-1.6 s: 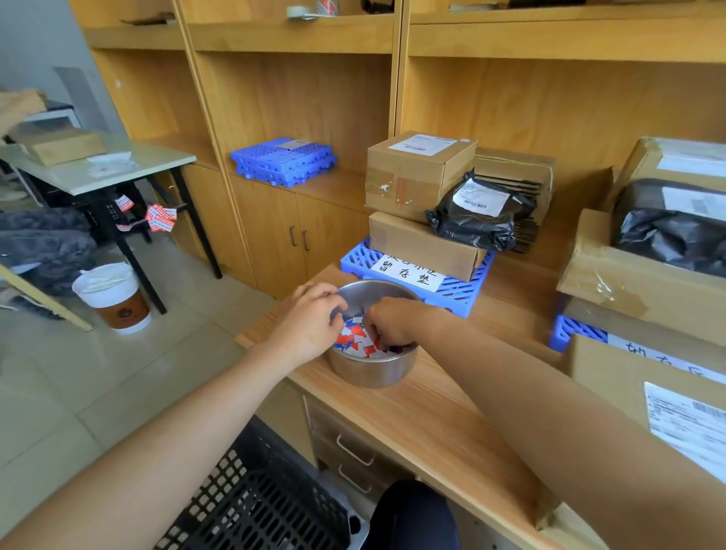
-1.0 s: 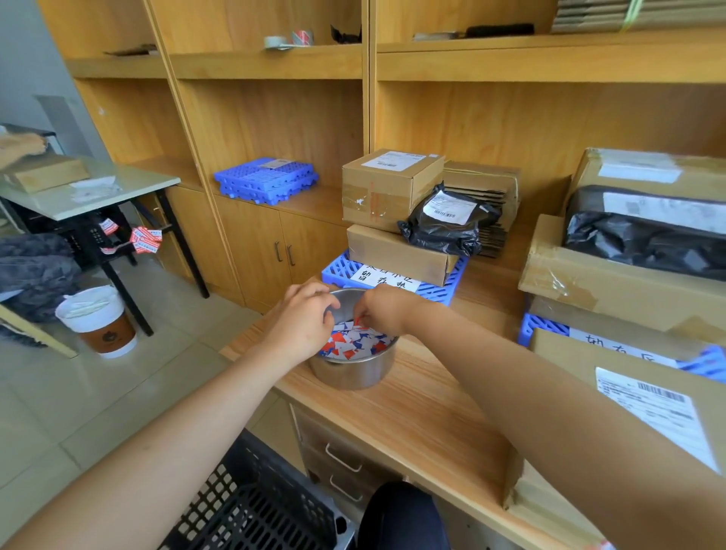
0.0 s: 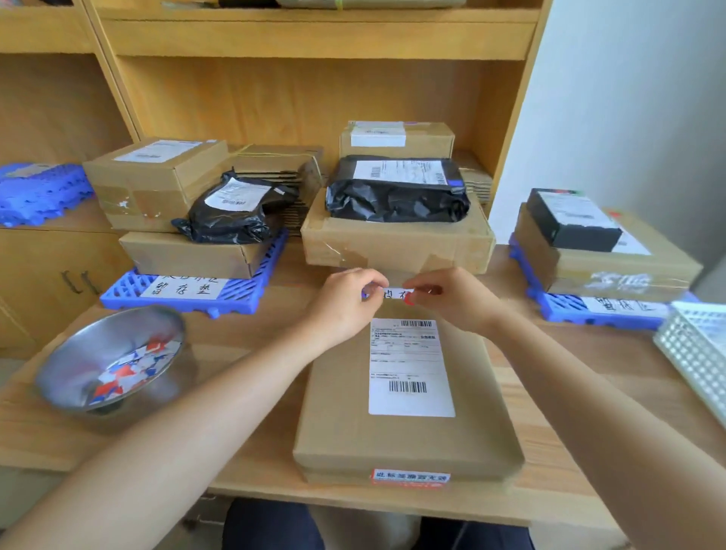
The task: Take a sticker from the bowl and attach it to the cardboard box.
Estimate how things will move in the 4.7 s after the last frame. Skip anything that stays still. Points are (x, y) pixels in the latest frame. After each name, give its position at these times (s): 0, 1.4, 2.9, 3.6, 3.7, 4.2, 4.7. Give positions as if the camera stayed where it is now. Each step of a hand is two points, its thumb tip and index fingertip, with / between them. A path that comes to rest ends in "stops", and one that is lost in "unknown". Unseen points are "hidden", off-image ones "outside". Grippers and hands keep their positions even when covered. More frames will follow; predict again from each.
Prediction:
small red sticker: (408, 299) (401, 313) (398, 306) (396, 302) (396, 301) (405, 298) (399, 299)
left hand: (376, 290)/(386, 288) (396, 315)/(394, 302) (395, 311)/(390, 298) (396, 305)/(392, 296) (399, 306)/(393, 297) (385, 305)/(391, 302) (393, 303)/(398, 307)
right hand: (411, 297)/(404, 291) (401, 309)/(406, 319) (398, 303)/(405, 313) (401, 304)/(400, 309) (402, 304)/(402, 309) (410, 295)/(407, 306) (405, 297)/(409, 296)

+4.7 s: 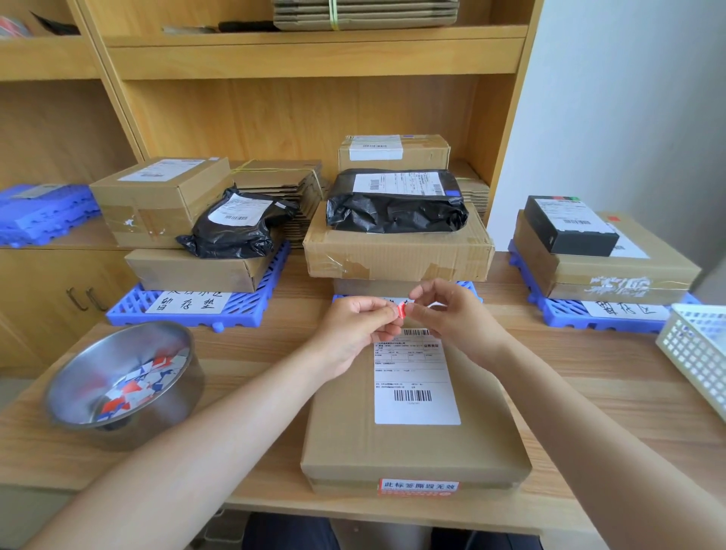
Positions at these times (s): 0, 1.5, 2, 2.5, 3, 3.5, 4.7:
small red sticker: (400, 308) (609, 306) outside outside (563, 301) (431, 289) (447, 316)
small sticker backing paper: (410, 304) (666, 299) outside outside hidden hidden hidden
left hand: (395, 313)/(400, 316) (602, 305)/(602, 313) outside outside (571, 286)/(572, 291) (425, 285)/(422, 280) (391, 315)/(390, 306)
right hand: (407, 306)/(410, 305) (667, 299)/(666, 305) outside outside (575, 305)/(568, 302) (443, 285)/(440, 302) (443, 313)/(454, 315)

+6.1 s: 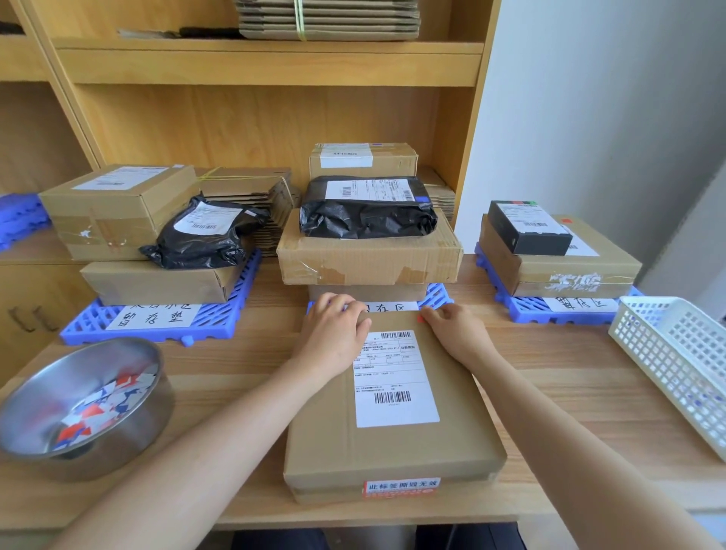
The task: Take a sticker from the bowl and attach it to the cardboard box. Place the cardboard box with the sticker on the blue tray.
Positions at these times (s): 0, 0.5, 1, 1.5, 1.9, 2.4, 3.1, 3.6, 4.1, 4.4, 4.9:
small red sticker: (421, 319) (423, 319) (423, 319) (423, 319) (492, 323) (550, 316) stops
cardboard box with white shipping label and red seal: (394, 405) (394, 405) (394, 405) (388, 398) (454, 388) (506, 385) stops
small black box with white label: (529, 228) (529, 228) (529, 228) (529, 228) (529, 228) (529, 228) (529, 228) (533, 226) (563, 268) (557, 338) (547, 372)
left hand: (365, 318)/(362, 308) (365, 318)/(364, 307) (352, 368)/(346, 344) (358, 433)/(332, 380) (448, 440)/(411, 375) (531, 393)/(489, 346) (541, 236)/(523, 226) (536, 229)/(536, 233) (568, 290)/(538, 263) (565, 375)/(523, 332) (556, 438)/(512, 357)
right hand: (425, 305)/(434, 328) (430, 308)/(437, 329) (434, 359)/(447, 325) (432, 475)/(442, 379) (503, 477)/(505, 384) (583, 399)/(580, 356) (559, 244)/(572, 226) (554, 233)/(559, 225) (606, 300)/(598, 276) (607, 380)/(593, 347) (568, 443)/(591, 361)

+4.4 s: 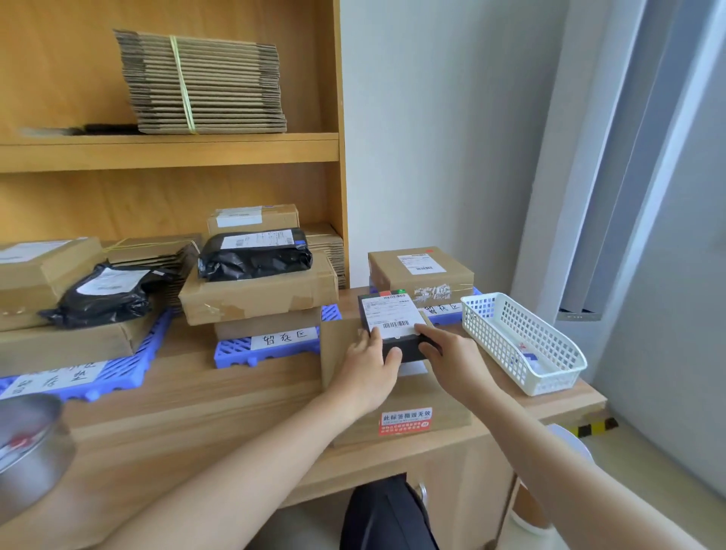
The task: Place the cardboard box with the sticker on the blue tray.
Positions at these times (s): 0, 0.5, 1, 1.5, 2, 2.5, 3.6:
small red sticker: (408, 317) (408, 317) (408, 317) (426, 289) hidden hidden hidden
cardboard box with white shipping label and red seal: (396, 383) (396, 383) (388, 378) (409, 348) (426, 277) (425, 255) (430, 245)
small black box with white label: (395, 324) (387, 348) (387, 348) (408, 316) (421, 239) (420, 226) (403, 223)
left hand: (394, 345)/(373, 324) (385, 386)/(359, 340) (374, 433)/(344, 367) (393, 401)/(360, 340) (411, 297)/(381, 256) (417, 268)/(391, 240) (404, 237)/(394, 223)
right hand: (425, 345)/(418, 326) (401, 392)/(411, 333) (426, 421)/(425, 349) (452, 388)/(445, 328) (461, 289)/(452, 251) (454, 264)/(445, 236) (416, 238)/(414, 221)

